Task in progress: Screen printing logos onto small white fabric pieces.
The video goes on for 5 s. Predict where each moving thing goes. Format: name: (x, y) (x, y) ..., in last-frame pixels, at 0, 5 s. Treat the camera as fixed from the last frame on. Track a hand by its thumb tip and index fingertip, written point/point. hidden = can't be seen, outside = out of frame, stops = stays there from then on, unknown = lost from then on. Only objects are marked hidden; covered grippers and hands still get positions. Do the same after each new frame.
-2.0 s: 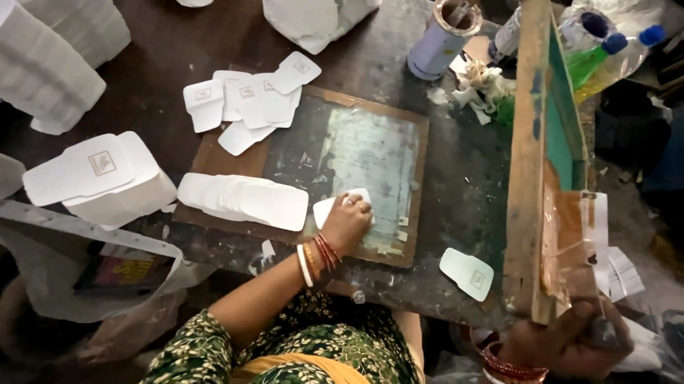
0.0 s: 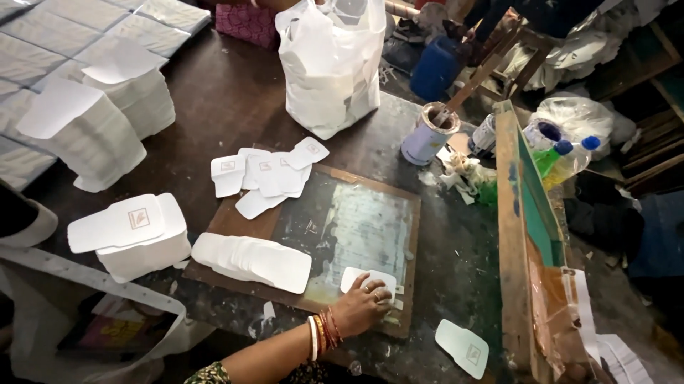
small white fabric piece: (368, 284) (360, 263)

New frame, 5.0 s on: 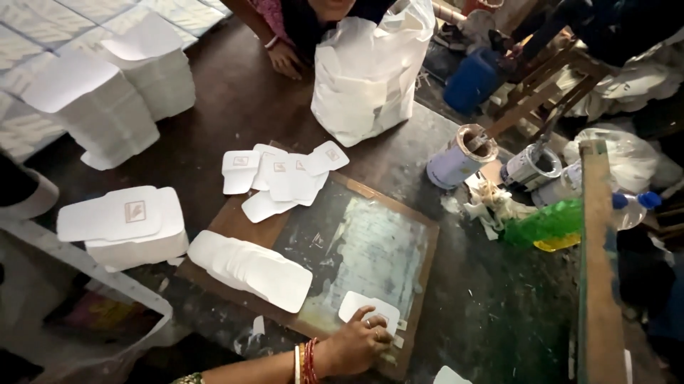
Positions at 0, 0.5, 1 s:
wooden screen printing frame with green mesh: (598, 277) (507, 302) (479, 325)
small squeegee: hidden outside (406, 302)
left hand: (380, 351)/(386, 349) (388, 370)/(397, 361) outside/(334, 368)
right hand: (457, 364)/(461, 357) (442, 359)/(447, 353) (408, 321)/(402, 307)

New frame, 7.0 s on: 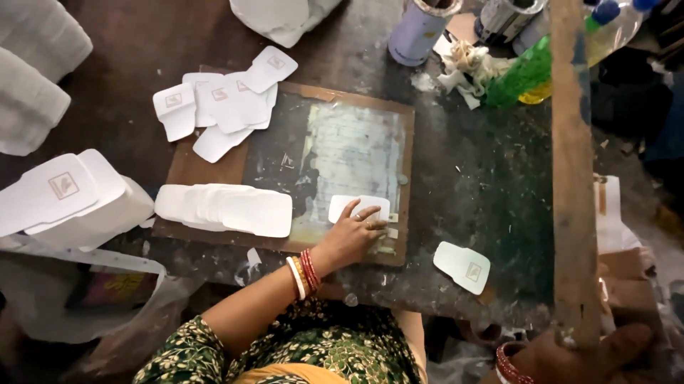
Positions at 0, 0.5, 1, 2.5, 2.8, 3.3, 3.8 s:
wooden screen printing frame with green mesh: hidden hidden (583, 154) (459, 180) (457, 181) (456, 182) (485, 162)
small squeegee: hidden hidden hidden (389, 241) (392, 242) (395, 244) (470, 244)
small white fabric piece: (359, 210) (360, 210) (361, 208) (341, 201) stops
left hand: (372, 241)/(383, 234) (376, 239)/(382, 232) (377, 240)/(383, 235) (349, 266)/(330, 259) (349, 263)/(332, 258) (349, 264)/(331, 260) (398, 281)/(395, 259)

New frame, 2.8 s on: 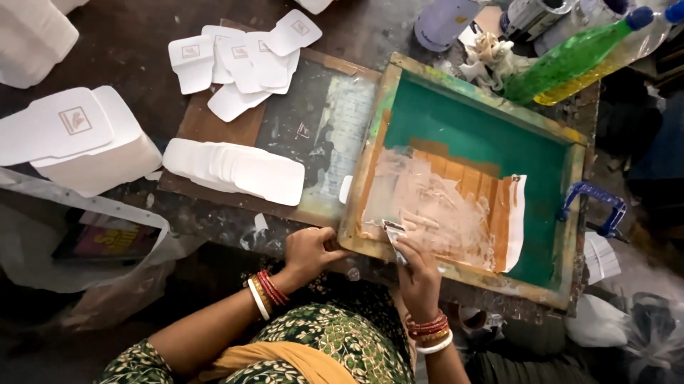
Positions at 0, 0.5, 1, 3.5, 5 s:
wooden screen printing frame with green mesh: (467, 179) (465, 181) (503, 164) (557, 164) (467, 178)
small squeegee: (394, 236) (398, 238) (478, 245) hidden (414, 221)
small white fabric piece: (269, 177) (269, 177) (269, 177) (340, 200) (344, 191)
left hand: (349, 253)/(332, 246) (349, 254)/(331, 249) (402, 277)/(401, 254) (362, 229)/(366, 219) (353, 254)/(327, 246)
right hand: (402, 259)/(396, 243) (404, 257)/(401, 241) (482, 258)/(492, 256) (614, 353)/(621, 348) (391, 225)/(399, 227)

